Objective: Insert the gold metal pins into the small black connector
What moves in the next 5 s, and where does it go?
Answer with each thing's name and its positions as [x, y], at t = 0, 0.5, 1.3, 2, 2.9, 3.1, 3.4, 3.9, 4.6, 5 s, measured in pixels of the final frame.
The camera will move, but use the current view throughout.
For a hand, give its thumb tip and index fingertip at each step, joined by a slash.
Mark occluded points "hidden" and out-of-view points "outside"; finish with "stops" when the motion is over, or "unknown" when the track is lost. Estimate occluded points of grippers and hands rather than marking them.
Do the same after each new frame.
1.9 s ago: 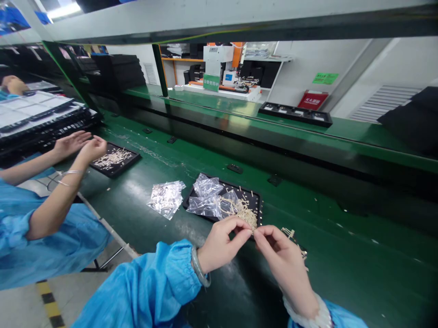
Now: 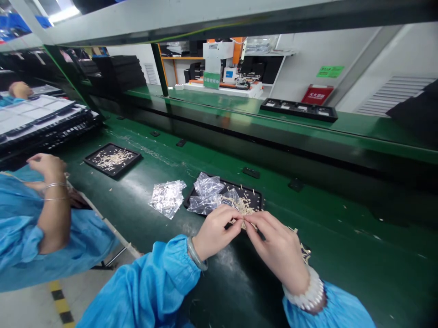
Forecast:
small black plastic plate: [251, 173] [251, 173] [258, 175] [244, 223] [235, 227] [236, 230] [237, 228] [238, 228] [242, 226] [253, 222]
small gold pin strip: [244, 220] hidden hidden [256, 236] [238, 246] [239, 244] [239, 246] [239, 244] [246, 245] [255, 241]
left hand: [241, 220]/[244, 221] [240, 220]/[244, 223] [231, 207]/[233, 214] [251, 233]/[254, 238] [239, 227]/[236, 211] [239, 227]/[234, 212] [240, 226]/[233, 214] [238, 220]/[236, 215] [243, 222]/[236, 212] [255, 242]/[251, 242]
right hand: [250, 222]/[244, 219] [256, 217]/[251, 219] [260, 177]/[262, 176] [265, 240]/[258, 241] [242, 244]/[247, 263] [243, 243]/[248, 261] [242, 242]/[247, 260] [243, 244]/[245, 258] [247, 239]/[250, 252] [257, 239]/[257, 248]

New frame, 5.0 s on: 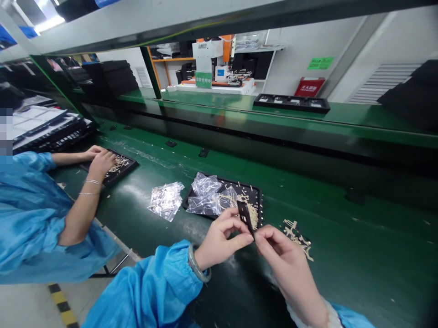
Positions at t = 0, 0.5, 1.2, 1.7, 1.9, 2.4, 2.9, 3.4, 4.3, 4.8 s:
small black plastic plate: [246, 219] [245, 216] [245, 219] [245, 223] [244, 224] [241, 219] [243, 230] [246, 233] [247, 233] [248, 227]
left hand: [253, 238]/[249, 238] [251, 232]/[246, 236] [249, 233]/[238, 225] [246, 233]/[240, 228] [244, 234]/[241, 231] [248, 228]/[242, 219] [252, 229]/[249, 228] [246, 232]/[250, 231] [240, 229]/[250, 231] [240, 225]/[254, 217]
right hand: [255, 235]/[256, 244] [255, 235]/[254, 246] [258, 237]/[256, 244] [262, 241]/[257, 244] [261, 242]/[257, 243] [274, 241]/[261, 230] [256, 237]/[254, 239] [253, 239]/[256, 245] [251, 242]/[256, 248] [263, 231]/[257, 228]

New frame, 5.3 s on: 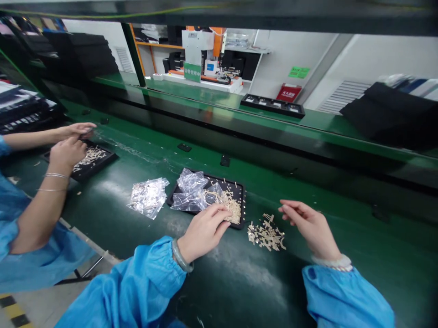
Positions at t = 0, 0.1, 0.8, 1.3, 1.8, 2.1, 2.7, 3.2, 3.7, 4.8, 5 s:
small gold pin strip: hidden hidden [269, 227] [243, 235] [239, 229] [236, 228] [230, 221] [223, 214] [228, 217] [224, 212] [224, 211]
left hand: [228, 223]/[235, 217] [231, 228]/[238, 224] [238, 238]/[245, 236] [242, 239]/[245, 237] [234, 230]/[237, 233] [233, 231]/[236, 231] [224, 225]/[228, 223] [222, 217]/[225, 221] [224, 223]/[226, 221] [223, 214]/[223, 219] [224, 213]/[224, 217]
right hand: [281, 209]/[278, 205] [273, 224]/[272, 221] [273, 231]/[268, 229] [250, 249]/[241, 234] [246, 236]/[241, 231] [243, 232]/[237, 227] [235, 226]/[229, 223] [239, 211]/[237, 213] [234, 219]/[227, 220] [243, 210]/[236, 206] [240, 212]/[232, 208]

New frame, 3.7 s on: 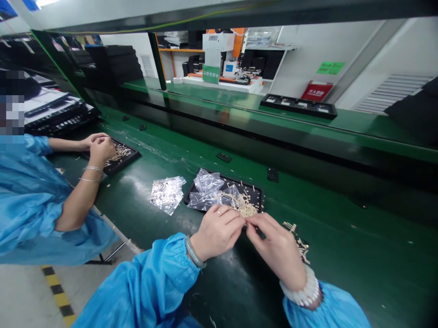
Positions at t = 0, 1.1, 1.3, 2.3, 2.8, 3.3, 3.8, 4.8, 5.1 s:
small black plastic plate: [224, 158] [224, 158] [224, 158] [224, 158] [224, 158] [224, 158] [224, 158] [236, 204] [241, 214]
left hand: [242, 225]/[243, 224] [240, 216]/[240, 221] [241, 215]/[241, 219] [242, 224]/[242, 226] [242, 224]/[242, 226] [241, 222]/[243, 226] [240, 221]/[244, 225] [239, 213]/[239, 215] [244, 227]/[248, 233]
right hand: [252, 222]/[245, 222] [262, 214]/[253, 209] [259, 216]/[250, 210] [248, 224]/[245, 224] [250, 224]/[245, 225] [251, 224]/[244, 223] [264, 212]/[261, 213] [252, 203]/[247, 204] [256, 229]/[250, 231]

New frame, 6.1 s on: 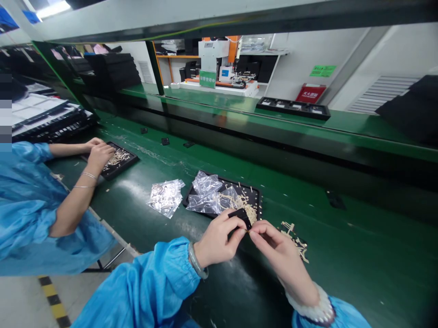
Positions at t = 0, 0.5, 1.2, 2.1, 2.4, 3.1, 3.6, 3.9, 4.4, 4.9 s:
small black plastic plate: [240, 218] [233, 216] [227, 221] [228, 220] [228, 221] [230, 221] [231, 219] [234, 220] stops
small gold pin strip: [248, 231] [249, 235] [236, 237] [236, 237] [238, 237] [239, 236] [241, 233] stops
left hand: [243, 232]/[248, 235] [237, 218]/[233, 202] [236, 220]/[228, 204] [233, 219]/[227, 205] [232, 224]/[227, 206] [232, 217]/[230, 203] [230, 211]/[227, 205] [230, 211]/[227, 204] [227, 214]/[228, 207] [224, 216]/[227, 209]
right hand: [252, 232]/[251, 238] [255, 230]/[252, 239] [240, 237]/[239, 246] [241, 237]/[241, 245] [242, 235]/[241, 244] [242, 236]/[242, 244] [245, 236]/[242, 239] [251, 236]/[249, 240] [251, 239]/[247, 237] [248, 243]/[240, 240]

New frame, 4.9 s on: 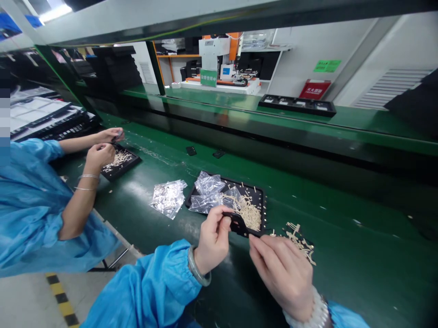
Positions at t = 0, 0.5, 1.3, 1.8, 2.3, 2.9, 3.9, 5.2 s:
small black plastic plate: [240, 224] [245, 233] [248, 234] [249, 238] [255, 236] [349, 182] stops
small gold pin strip: hidden hidden hidden hidden hidden hidden [294, 241] [273, 251]
left hand: [227, 218]/[231, 211] [246, 224]/[248, 216] [246, 230]/[251, 234] [249, 234]/[248, 241] [249, 236]/[251, 240] [249, 233]/[255, 230] [257, 244]/[258, 245] [265, 252]/[270, 257]
right hand: [253, 246]/[244, 242] [257, 245]/[244, 239] [255, 235]/[257, 243] [253, 242]/[258, 250] [255, 229]/[256, 245] [305, 203]/[304, 201] [296, 243]/[297, 250] [283, 248]/[284, 258]

